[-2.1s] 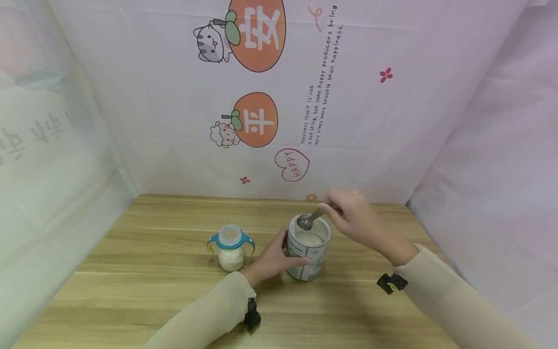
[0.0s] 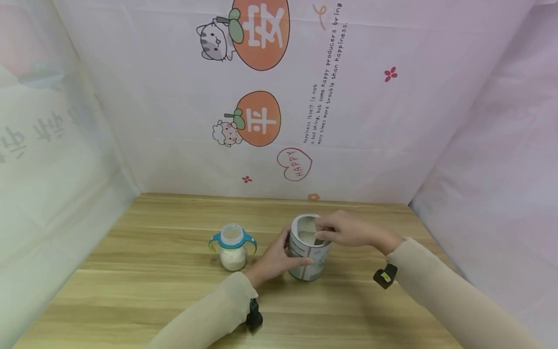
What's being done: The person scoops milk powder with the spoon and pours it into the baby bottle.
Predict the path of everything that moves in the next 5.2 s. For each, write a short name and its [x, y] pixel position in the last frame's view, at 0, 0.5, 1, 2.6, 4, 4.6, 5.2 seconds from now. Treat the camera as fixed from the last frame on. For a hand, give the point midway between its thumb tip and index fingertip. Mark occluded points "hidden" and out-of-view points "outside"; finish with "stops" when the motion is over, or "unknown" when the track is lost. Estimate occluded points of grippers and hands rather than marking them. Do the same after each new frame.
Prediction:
metal measuring spoon: hidden [321, 232] [322, 224] [253, 208] [237, 223] [282, 205] [316, 225]
left hand: [311, 239] [311, 239] [311, 240] [310, 240] [314, 256] [310, 240] [310, 240]
right hand: [326, 237] [335, 223] [348, 216] [278, 199] [252, 229] [302, 198] [328, 216]

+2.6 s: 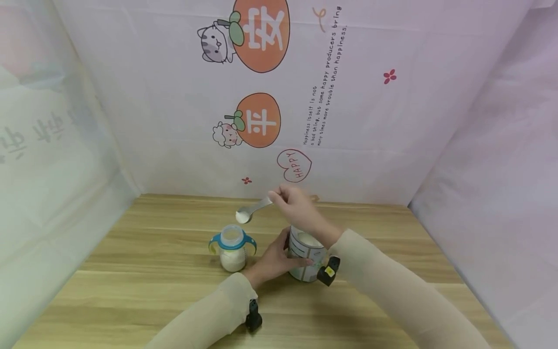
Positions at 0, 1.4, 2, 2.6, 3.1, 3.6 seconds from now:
metal measuring spoon: [253, 209] [237, 224] [282, 206] [315, 226] [313, 237] [313, 237]
left hand: [310, 241] [314, 257] [310, 241] stops
right hand: [278, 200] [252, 230] [302, 199] [328, 217] [321, 229] [323, 225]

